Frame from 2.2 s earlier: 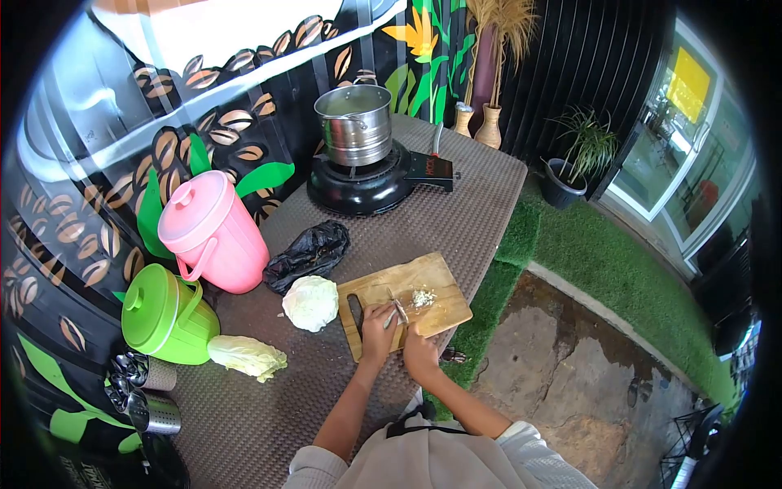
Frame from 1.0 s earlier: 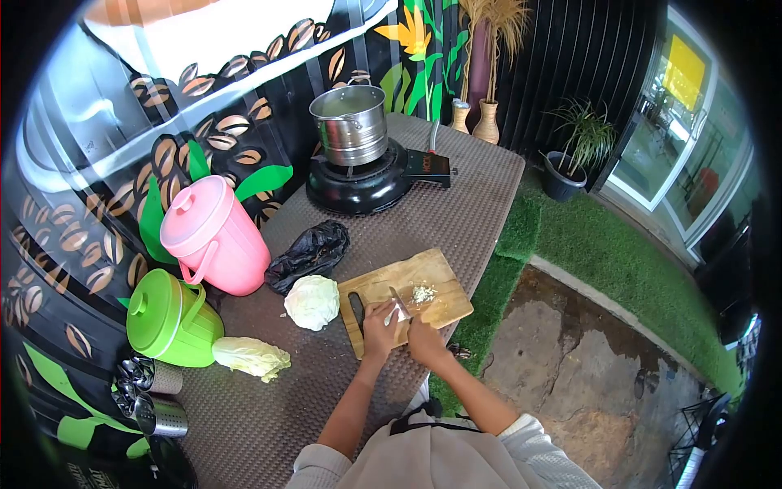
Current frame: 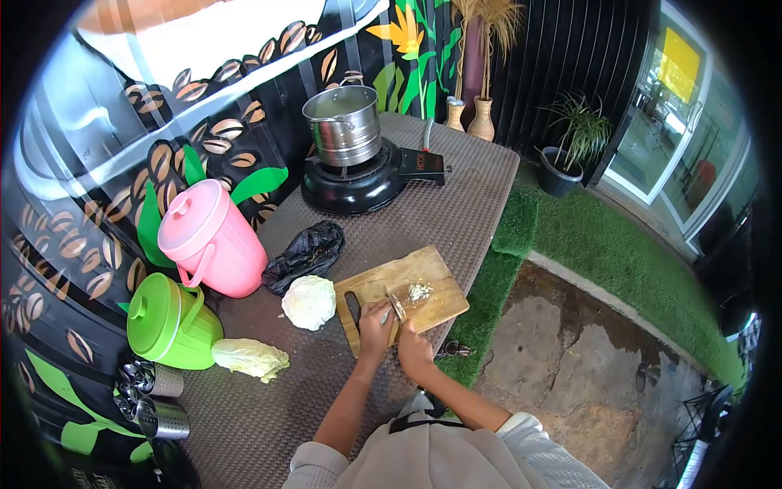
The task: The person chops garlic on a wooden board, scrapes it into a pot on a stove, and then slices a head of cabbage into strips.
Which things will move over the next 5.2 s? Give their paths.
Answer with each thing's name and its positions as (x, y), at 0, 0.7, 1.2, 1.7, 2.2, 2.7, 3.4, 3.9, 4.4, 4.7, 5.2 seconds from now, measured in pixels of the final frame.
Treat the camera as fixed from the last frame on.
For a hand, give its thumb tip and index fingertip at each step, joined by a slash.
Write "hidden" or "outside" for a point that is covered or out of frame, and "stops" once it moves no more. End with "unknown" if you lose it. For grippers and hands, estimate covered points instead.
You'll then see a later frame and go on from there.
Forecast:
right hand: (405, 338)/(410, 332) (404, 332)/(411, 323) (404, 327)/(409, 323) (400, 326)/(406, 315) (404, 338)/(410, 329) (405, 338)/(410, 328) (402, 334)/(407, 325) stops

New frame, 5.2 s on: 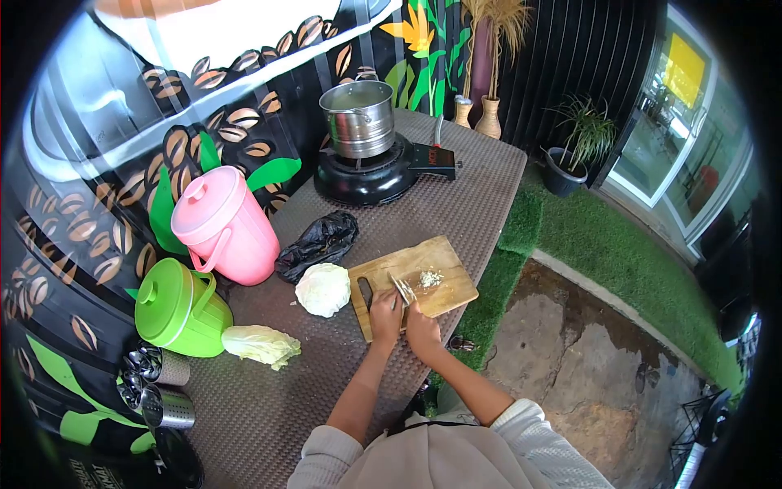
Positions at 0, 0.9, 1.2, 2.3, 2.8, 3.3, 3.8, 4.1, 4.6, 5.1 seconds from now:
right hand: (412, 318)/(416, 311) (418, 327)/(423, 315) (415, 316)/(418, 305) (416, 322)/(419, 313) (415, 301)/(421, 301) (413, 316)/(420, 311) (409, 307)/(413, 299) (416, 322)/(421, 314) (412, 308)/(415, 299) (415, 319)/(418, 312)

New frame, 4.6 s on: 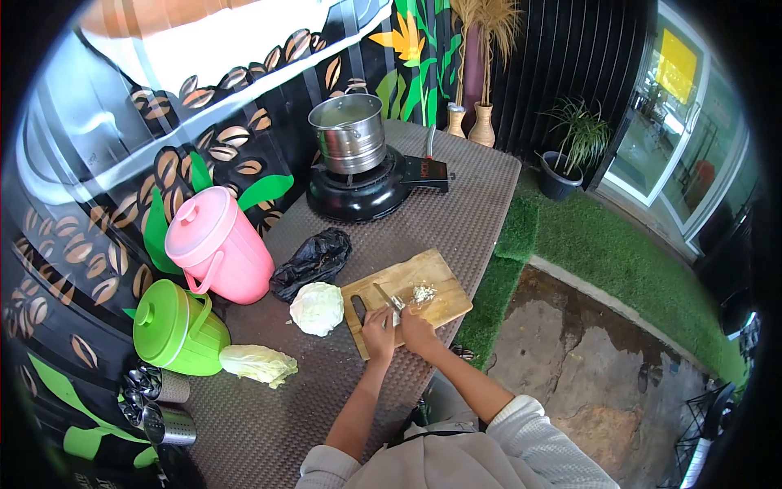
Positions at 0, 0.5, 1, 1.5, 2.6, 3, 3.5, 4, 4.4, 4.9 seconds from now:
black-handled kitchen knife: (393, 304) (395, 313) (406, 316) (403, 315) (420, 338) (448, 325) (446, 324) (440, 324) (442, 325) (430, 330)
left hand: (390, 314)/(390, 308) (390, 314)/(389, 308) (389, 315)/(389, 308) (389, 322)/(381, 303) (398, 310)/(398, 309) (394, 309)/(400, 301) (397, 313)/(396, 306) (403, 311)/(402, 299) (409, 312)/(407, 305) (396, 313)/(389, 298)
right hand: (406, 326)/(409, 317) (409, 336)/(413, 329) (414, 335)/(422, 330) (416, 329)/(424, 327) (440, 348)/(447, 336) (465, 340)/(473, 334) (462, 341)/(470, 337) (453, 340)/(461, 334) (453, 339)/(462, 337) (437, 350)/(445, 343)

